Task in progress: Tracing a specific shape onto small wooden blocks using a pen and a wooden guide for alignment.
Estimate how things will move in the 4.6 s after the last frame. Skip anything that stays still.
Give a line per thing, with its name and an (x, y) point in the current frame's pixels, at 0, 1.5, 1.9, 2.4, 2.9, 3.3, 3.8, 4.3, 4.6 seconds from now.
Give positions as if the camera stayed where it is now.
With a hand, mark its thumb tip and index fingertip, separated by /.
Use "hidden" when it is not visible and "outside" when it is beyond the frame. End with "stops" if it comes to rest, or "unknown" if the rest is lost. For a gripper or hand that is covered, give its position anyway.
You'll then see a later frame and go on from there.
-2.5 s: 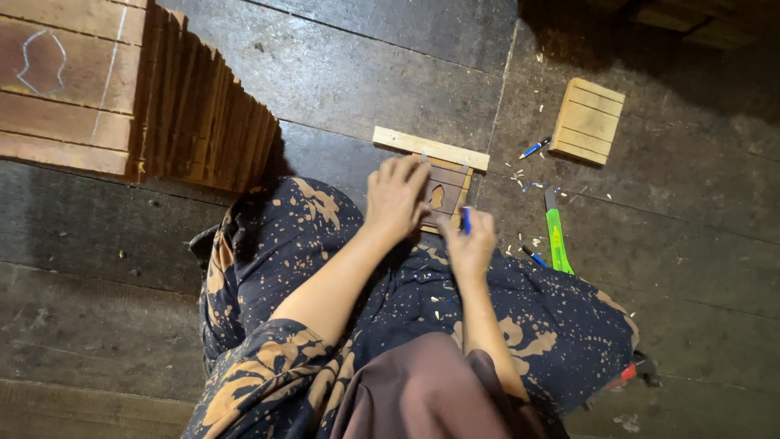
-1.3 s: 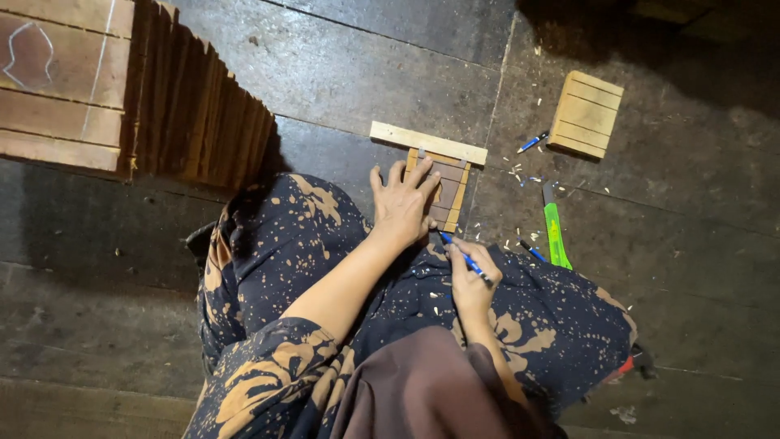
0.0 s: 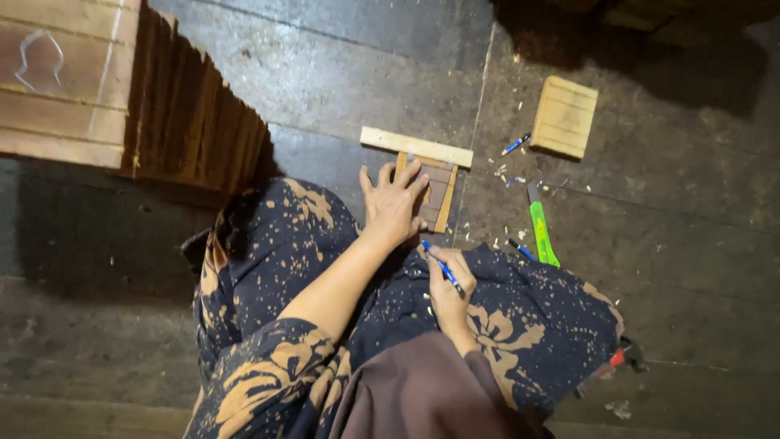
blue pencil: (444, 268) (394, 282) (402, 280) (413, 277) (471, 191) (445, 170) (449, 156) (450, 149) (455, 139)
left hand: (422, 224)/(423, 179) (418, 150)/(429, 114) (418, 146)/(427, 116) (421, 168)/(425, 122) (407, 199)/(419, 173) (404, 196)/(418, 172) (412, 196)/(418, 172) (410, 209)/(416, 173) (412, 212)/(416, 174)
right hand: (430, 256)/(428, 253) (393, 255)/(394, 254) (402, 181)/(402, 167) (404, 262)/(396, 254) (453, 184)/(458, 178) (432, 162)/(435, 156) (433, 156)/(435, 148) stops

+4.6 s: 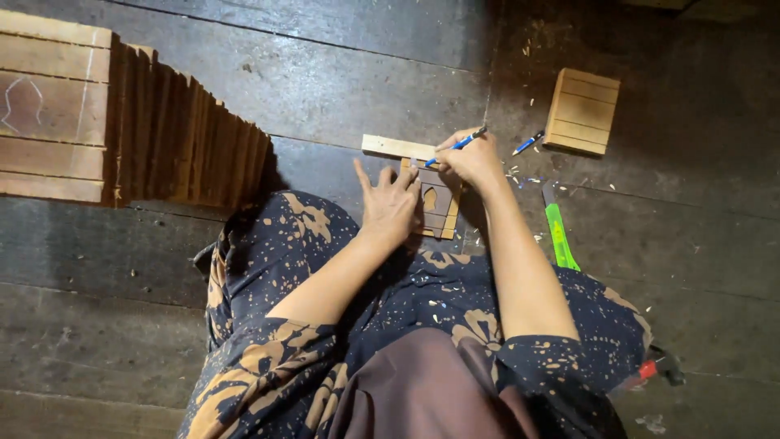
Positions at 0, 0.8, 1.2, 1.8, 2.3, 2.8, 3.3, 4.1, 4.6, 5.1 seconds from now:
blue pencil: (457, 145) (490, 199) (442, 266) (415, 284) (427, 271) (448, 272) (448, 228) (456, 219) (448, 225) (454, 205)
left hand: (415, 222)/(418, 182) (414, 217)/(418, 183) (413, 218)/(420, 182) (413, 223)/(420, 181) (413, 220)/(420, 181) (413, 220)/(418, 182) (412, 214)/(418, 187) (407, 213)/(416, 184) (401, 214)/(418, 183) (412, 214)/(419, 180)
right hand: (439, 160)/(436, 152) (471, 187)/(472, 184) (431, 247)/(427, 246) (404, 263)/(398, 262) (422, 251)/(418, 249) (444, 259)/(440, 257) (439, 213)/(436, 212) (443, 204)/(440, 205) (432, 215)/(433, 214) (436, 204)/(436, 198)

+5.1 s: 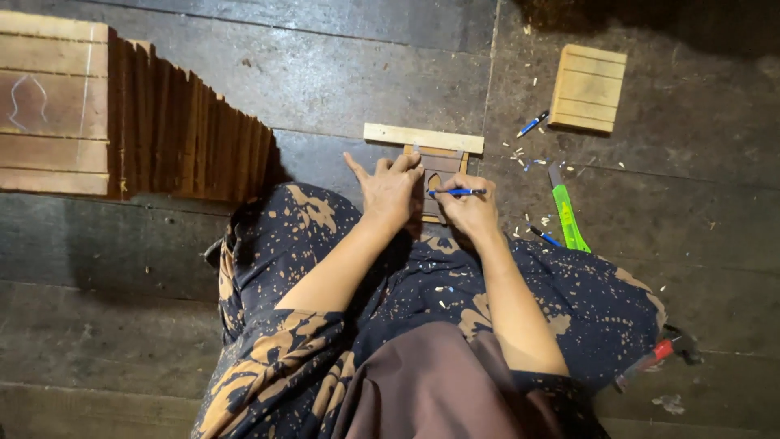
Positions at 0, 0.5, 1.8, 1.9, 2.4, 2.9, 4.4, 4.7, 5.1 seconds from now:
blue pencil: (457, 191) (454, 225) (439, 194) (438, 193) (438, 194) (438, 193) (435, 151) (447, 144) (459, 158)
left hand: (416, 203)/(422, 169) (411, 201)/(421, 172) (409, 186)/(421, 177) (409, 187)/(421, 178) (408, 183)/(423, 175) (408, 185)/(424, 174) (411, 205)/(420, 178) stops
right hand: (439, 191)/(439, 185) (443, 212)/(437, 205) (425, 198)/(420, 207) (424, 199)/(420, 207) (422, 203)/(419, 209) (422, 204)/(420, 211) (436, 167)/(441, 169) (443, 172)/(437, 180) (437, 176)/(436, 174)

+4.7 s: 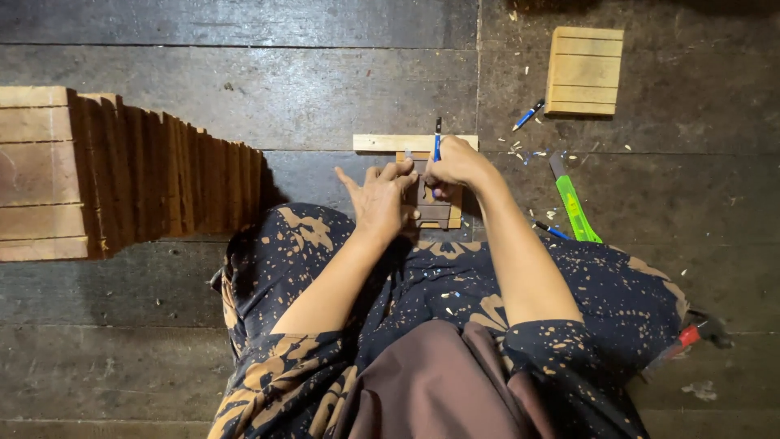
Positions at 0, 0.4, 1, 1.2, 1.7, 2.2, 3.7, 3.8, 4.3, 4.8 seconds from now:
blue pencil: (438, 146) (451, 161) (428, 220) (440, 215) (497, 206) (494, 206) (548, 152) (569, 120) (581, 102) (555, 196)
dark brown template with cutout: (430, 194) (431, 191) (431, 190) (446, 195) (520, 205) (495, 224) (519, 208) stops
grooved wooden block: (429, 191) (429, 191) (429, 191) (426, 189) (431, 189) (396, 212) outside stops
grooved wooden block: (585, 69) (585, 69) (585, 69) (585, 69) (585, 69) (585, 69) (585, 69) (585, 69) (586, 82) (528, 150)
left hand: (403, 214)/(410, 183) (406, 214)/(412, 182) (406, 210)/(402, 170) (400, 199)/(398, 174) (460, 218)/(419, 164) (411, 267)/(394, 190) (384, 268)/(375, 248) (415, 268)/(418, 241) (413, 241)/(413, 223) (419, 236)/(414, 219)
right hand: (436, 176)/(430, 184) (430, 181)/(429, 179) (426, 233)/(428, 203) (441, 235)/(447, 209) (488, 219)/(512, 213) (488, 216)/(509, 207) (532, 158)/(566, 145) (543, 127)/(598, 110) (547, 113)/(611, 97) (516, 189)/(534, 198)

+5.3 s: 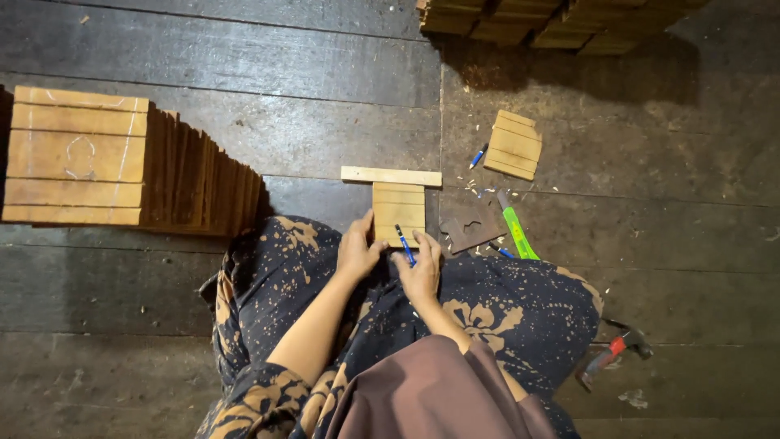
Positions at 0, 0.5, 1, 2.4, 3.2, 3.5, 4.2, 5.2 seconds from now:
blue pencil: (406, 246) (441, 213) (443, 234) (436, 231) (478, 209) (396, 216) (412, 228) (449, 215)
dark brown template with cutout: (472, 226) (472, 226) (472, 226) (472, 226) (467, 221) (401, 224) (396, 211) (397, 210)
left hand: (386, 243)/(372, 210) (378, 216)/(369, 192) (385, 233)/(366, 195) (385, 247)/(368, 207) (387, 246)/(374, 209) (375, 226)/(373, 207) (384, 237)/(376, 210) (396, 237)/(393, 206)
right hand: (392, 256)/(413, 233) (427, 214)/(431, 204) (417, 248)/(432, 225) (417, 242)/(425, 229) (452, 241)/(487, 201) (399, 256)/(397, 200) (406, 247)/(414, 224) (436, 207)/(441, 201)

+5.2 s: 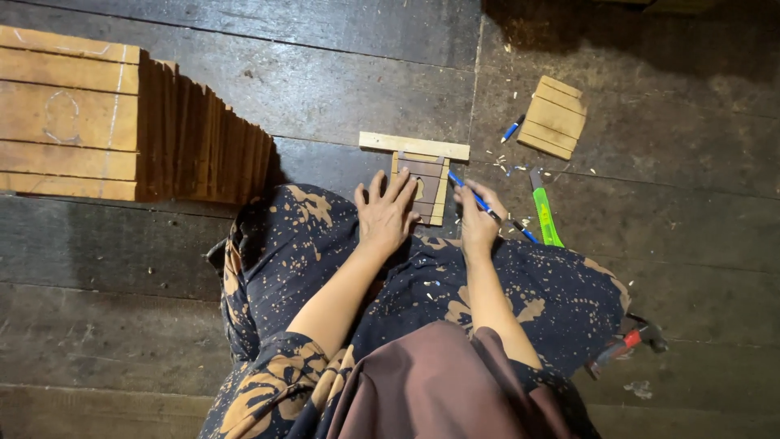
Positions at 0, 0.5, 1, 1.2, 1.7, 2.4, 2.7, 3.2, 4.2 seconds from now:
blue pencil: (475, 196) (460, 199) (470, 206) (466, 184) (450, 256) (394, 221) (392, 238) (388, 270) (415, 267)
left hand: (415, 215)/(414, 181) (415, 215)/(414, 182) (415, 216)/(414, 182) (415, 215)/(414, 182) (416, 215)/(415, 182) (401, 144)/(414, 109) (400, 140)/(416, 93) (401, 142)/(422, 89) (409, 168)/(417, 102)
right hand: (462, 186)/(467, 180) (447, 191)/(449, 191) (455, 193)/(457, 188) (452, 173)/(455, 167) (436, 246)/(432, 243) (399, 201)/(397, 201) (399, 185)/(394, 168) (391, 257)/(393, 257) (402, 254)/(397, 249)

